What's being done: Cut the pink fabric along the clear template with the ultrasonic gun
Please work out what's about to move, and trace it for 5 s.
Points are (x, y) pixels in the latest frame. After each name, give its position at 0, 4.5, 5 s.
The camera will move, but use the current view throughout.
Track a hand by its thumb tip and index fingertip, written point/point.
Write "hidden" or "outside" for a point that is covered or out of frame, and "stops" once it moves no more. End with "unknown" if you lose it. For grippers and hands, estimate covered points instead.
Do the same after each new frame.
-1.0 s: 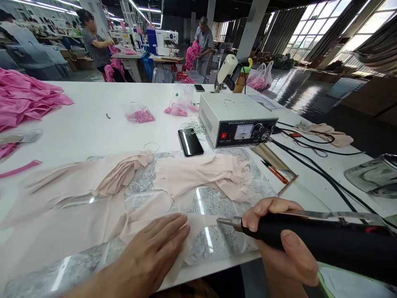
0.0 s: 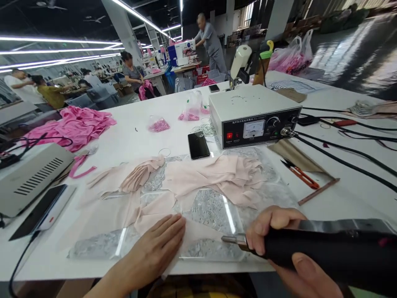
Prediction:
left hand: (175, 240)/(188, 229) (209, 274)/(206, 233) (213, 279)/(215, 235)

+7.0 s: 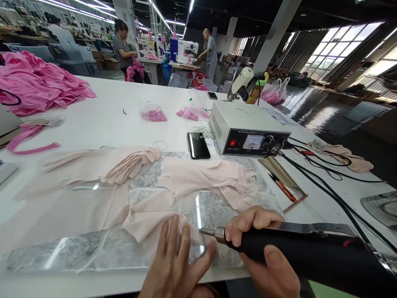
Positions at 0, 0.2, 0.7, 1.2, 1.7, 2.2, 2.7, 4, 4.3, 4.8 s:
black ultrasonic gun: (307, 250) (296, 244) (313, 249) (329, 261) (317, 255) (319, 271) (318, 265) (305, 267) (279, 245) (276, 239)
left hand: (208, 294)/(217, 240) (211, 292)/(216, 241) (206, 292)/(214, 242) (197, 290)/(198, 237) (198, 285)/(196, 237) (196, 288)/(195, 237) (190, 282)/(195, 238) (194, 277)/(193, 234) (194, 281)/(191, 234) (194, 285)/(191, 233)
right hand: (271, 243)/(259, 230) (263, 239)/(251, 225) (275, 242)/(263, 228) (292, 252)/(274, 238) (282, 249)/(265, 233) (283, 266)/(266, 244) (294, 269)/(276, 246) (276, 262)/(259, 235) (242, 237)/(232, 219) (233, 233)/(230, 220)

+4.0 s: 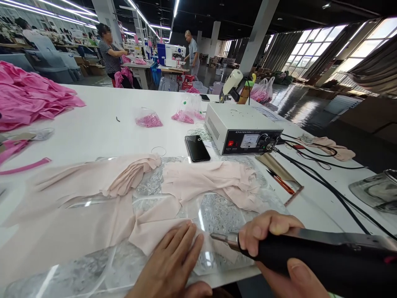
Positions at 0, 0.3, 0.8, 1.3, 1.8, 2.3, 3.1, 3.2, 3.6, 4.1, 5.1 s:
black ultrasonic gun: (323, 258) (297, 240) (291, 235) (285, 230) (349, 259) (339, 262) outside outside outside outside outside
single pale pink fabric piece: (164, 227) (163, 227) (163, 226) (162, 225) (165, 227) (175, 253) (189, 220) (190, 217) (191, 228) (191, 233) (192, 240)
left hand: (212, 283)/(204, 239) (212, 287)/(203, 239) (213, 291)/(202, 239) (212, 289)/(203, 239) (197, 264)/(204, 241) (186, 237)/(195, 238) (218, 240)/(219, 228) (226, 237)/(225, 229) (221, 229)/(224, 233) (220, 230)/(225, 235) (225, 231)/(226, 237)
right hand: (296, 257)/(275, 233) (260, 237)/(247, 221) (249, 233)/(244, 221) (244, 229)/(240, 217) (311, 250)/(291, 232) (307, 252)/(291, 237) (352, 263)/(324, 237) (361, 265)/(329, 238) (373, 282)/(337, 248) outside/(338, 264) outside/(356, 283)

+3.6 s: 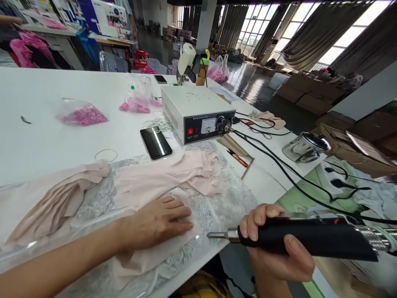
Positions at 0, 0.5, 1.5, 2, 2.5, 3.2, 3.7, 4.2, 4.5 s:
black ultrasonic gun: (307, 234) (309, 262) (325, 274) (324, 269) (321, 266) (313, 260) (320, 267) (317, 266) (315, 265)
single pale pink fabric piece: (155, 240) (155, 245) (158, 252) (158, 255) (157, 255) (155, 257) stops
left hand: (186, 228)/(191, 229) (186, 230)/(191, 231) (191, 228)/(194, 231) (192, 230)/(194, 232) (193, 236)/(199, 238) stops
right hand: (293, 239)/(272, 218) (293, 263)/(273, 233) (305, 268)/(284, 242) (302, 264)/(283, 239) (299, 261)/(280, 238) (298, 260)/(278, 236) (301, 263)/(283, 239) (294, 261)/(279, 243) (292, 260)/(278, 243)

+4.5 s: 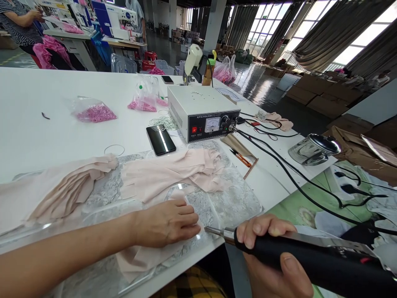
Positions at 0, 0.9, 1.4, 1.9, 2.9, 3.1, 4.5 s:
black ultrasonic gun: (310, 259) (323, 268) (333, 271) (326, 266) (283, 244) (277, 241) (314, 250)
single pale pink fabric piece: (156, 248) (158, 252) (162, 244) (160, 248) (167, 232) (164, 249) (171, 258)
left hand: (191, 230)/(199, 232) (195, 234)/(204, 234) (186, 228)/(198, 228) (189, 228)/(197, 226) (189, 237)/(191, 229) (187, 237)/(193, 231) (189, 244)/(199, 237)
right hand: (288, 253)/(275, 238) (300, 264)/(281, 247) (296, 264)/(281, 249) (296, 262)/(279, 244) unknown

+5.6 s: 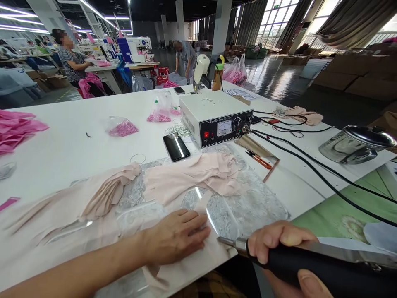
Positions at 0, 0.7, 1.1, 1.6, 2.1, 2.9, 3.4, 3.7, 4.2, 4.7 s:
black ultrasonic gun: hidden (315, 248) (321, 252) (307, 242) (330, 267) (330, 273) (318, 254) (312, 244) (303, 235) (299, 223)
single pale pink fabric piece: (183, 261) (187, 257) (188, 259) (188, 259) (190, 255) (184, 256) stops
left hand: (204, 242)/(210, 232) (204, 243)/(210, 233) (204, 247)/(211, 238) (205, 251)/(211, 240) (200, 230)/(210, 225) (208, 227)/(206, 216) (206, 227)/(206, 217) stops

